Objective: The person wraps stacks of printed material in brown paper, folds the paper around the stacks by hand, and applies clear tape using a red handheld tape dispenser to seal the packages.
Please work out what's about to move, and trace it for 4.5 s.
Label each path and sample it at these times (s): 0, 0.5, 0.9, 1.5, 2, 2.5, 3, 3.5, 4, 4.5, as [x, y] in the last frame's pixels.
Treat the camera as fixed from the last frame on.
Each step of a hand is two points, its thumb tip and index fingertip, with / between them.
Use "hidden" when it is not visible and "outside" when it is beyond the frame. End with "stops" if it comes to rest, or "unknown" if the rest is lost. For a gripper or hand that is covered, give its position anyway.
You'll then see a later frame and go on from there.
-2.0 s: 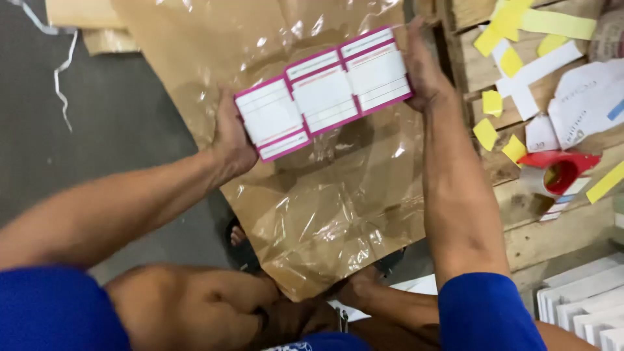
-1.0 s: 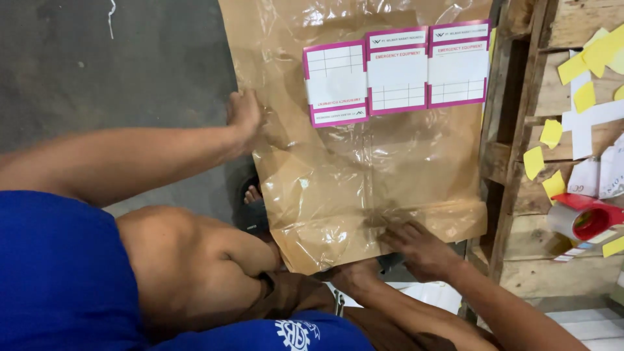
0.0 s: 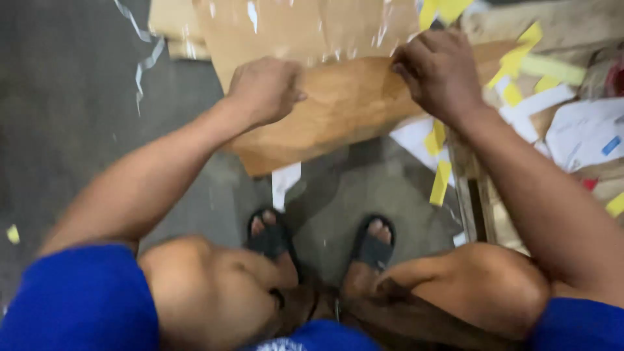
brown wrapping paper sheet: [327, 83] [337, 74] [333, 78] [332, 86] [339, 85] [346, 85] [341, 85] [336, 78] [333, 69] [337, 68]
left hand: [304, 96]/[291, 83] [292, 80]/[285, 81] [295, 83]/[288, 95] [310, 47]/[302, 56] [346, 61]/[344, 82] [344, 74]/[337, 83] [349, 75]/[340, 83] [347, 72]/[343, 74] [271, 79]/[266, 87] [334, 87]/[341, 74]
right hand: [396, 68]/[402, 65] [388, 45]/[392, 44] [384, 56]/[388, 61] [378, 77]/[379, 75] [371, 69]/[370, 65] [368, 59]/[369, 57] [364, 67]/[371, 68] [324, 83]/[319, 58] [328, 87]/[329, 60] [333, 89]/[334, 64]

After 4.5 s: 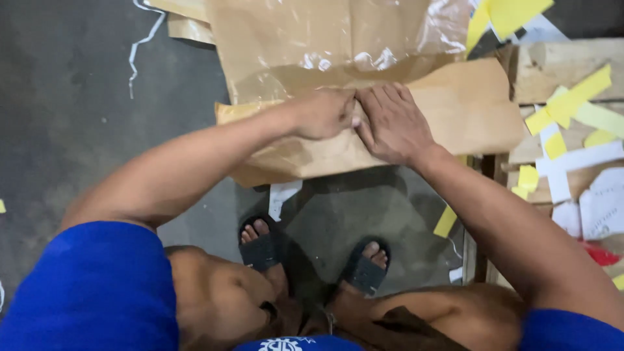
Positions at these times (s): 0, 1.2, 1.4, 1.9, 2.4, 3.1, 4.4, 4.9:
brown wrapping paper sheet: [361, 98] [389, 101] [378, 97] [358, 106] [357, 93] [360, 107] [355, 116] [356, 116]
left hand: [355, 117]/[363, 101] [388, 86]/[373, 102] [386, 102]/[385, 119] [391, 110]/[400, 120] [398, 101]/[398, 117] [404, 103]/[388, 101] [389, 106]/[376, 109] [371, 106]/[361, 112]
right hand: [356, 123]/[359, 96] [428, 154]/[417, 129] [426, 162]/[414, 128] [418, 170]/[402, 132] [423, 167]/[403, 127] [419, 171]/[403, 135] [406, 96]/[412, 96] [403, 105]/[410, 107]

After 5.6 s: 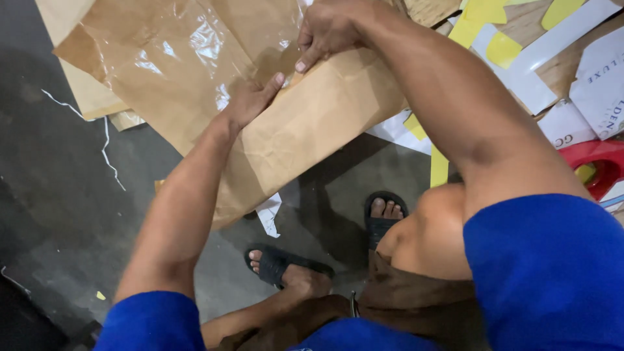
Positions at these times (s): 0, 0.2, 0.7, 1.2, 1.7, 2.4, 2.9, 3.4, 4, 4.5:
brown wrapping paper sheet: [283, 98] [287, 98] [284, 112] [293, 114] [282, 113] [273, 106] [279, 120] [292, 116] [298, 115] [289, 120]
left hand: [282, 77]/[276, 107] [288, 83]/[272, 111] [273, 72]/[275, 97] [240, 89]/[245, 120] [239, 118]/[237, 130] [119, 196]/[140, 180] [192, 215]/[213, 182] [294, 179]/[314, 151] [176, 223]/[195, 191] [303, 175]/[245, 115]
right hand: [303, 72]/[326, 66] [296, 74]/[315, 64] [273, 99]/[302, 77] [295, 79]/[313, 74] [278, 81]/[294, 73] [262, 95]/[283, 91] [266, 98]/[286, 94] [270, 97]/[293, 95] [279, 94]/[299, 93] [285, 94]/[303, 90]

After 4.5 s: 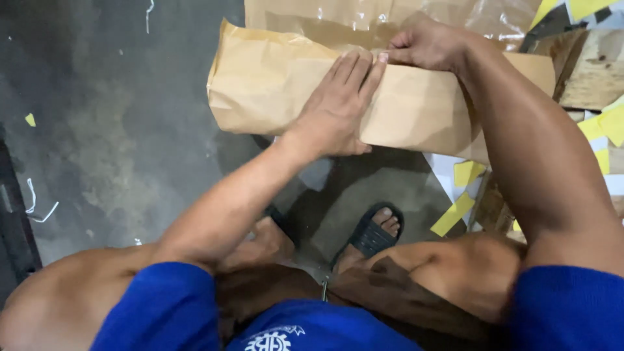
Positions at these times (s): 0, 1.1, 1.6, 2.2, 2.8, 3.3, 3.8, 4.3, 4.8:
brown wrapping paper sheet: [385, 88] [381, 77] [378, 63] [408, 64] [380, 81] [392, 83] stops
left hand: [372, 150]/[380, 55] [353, 146]/[371, 53] [360, 144]/[389, 50] [379, 134]/[402, 46] [383, 132]/[412, 51] [383, 136]/[410, 63] [385, 134]/[411, 60] [384, 133]/[409, 56] [386, 134]/[408, 55]

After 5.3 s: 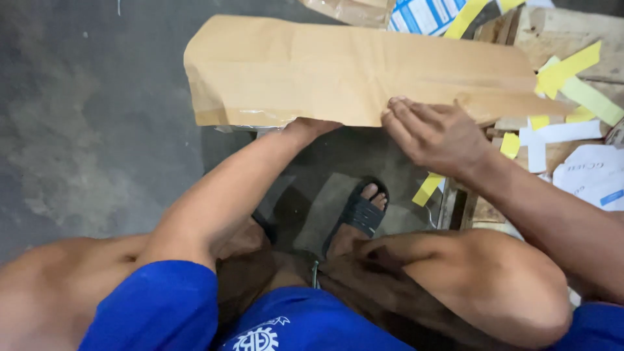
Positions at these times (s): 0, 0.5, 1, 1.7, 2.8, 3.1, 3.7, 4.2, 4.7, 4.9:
brown wrapping paper sheet: [361, 76] [362, 93] [376, 91] [368, 99] [360, 93] [334, 95] [353, 92] [374, 86] [389, 81] [378, 83]
left hand: [358, 112]/[361, 87] [344, 146]/[354, 124] [340, 156]/[340, 138] [343, 134]/[341, 130] [342, 131]/[343, 129] [329, 137]/[327, 133] [302, 145]/[306, 129] [268, 117]/[272, 113] outside [380, 32]/[362, 53]
right hand: [403, 123]/[391, 110] [378, 135]/[375, 121] [379, 142]/[374, 122] [393, 181]/[398, 172] [401, 168]/[398, 161] [364, 128]/[350, 70] [379, 106]/[347, 79] [387, 102]/[372, 65] [392, 104]/[381, 64] [392, 107]/[380, 67]

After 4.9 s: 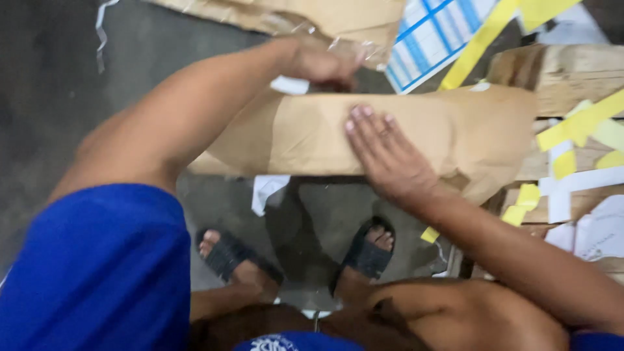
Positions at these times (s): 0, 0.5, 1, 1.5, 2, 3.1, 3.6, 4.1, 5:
brown wrapping paper sheet: [351, 135] [355, 139] [358, 128] [357, 138] [371, 138] [353, 140] [355, 139] [351, 132] [363, 138]
red handheld tape dispenser: [559, 275] [559, 275] [559, 275] [559, 275] [559, 275] [551, 280] [562, 322] [404, 247] [373, 247]
left hand: [356, 74]/[343, 91] [408, 88]/[416, 101] [344, 174]/[372, 110] [335, 151]/[378, 115] [340, 158]/[388, 117] [336, 162]/[382, 120] [341, 158]/[384, 119] [339, 154]/[378, 115] [339, 164]/[381, 110]
right hand: [368, 157]/[351, 120] [356, 158]/[341, 121] [364, 154]/[353, 121] [390, 162]/[383, 134] [440, 168]/[441, 138] [585, 305]/[581, 280] [598, 345]/[580, 310] [380, 234]/[418, 207] [373, 248]/[390, 214]

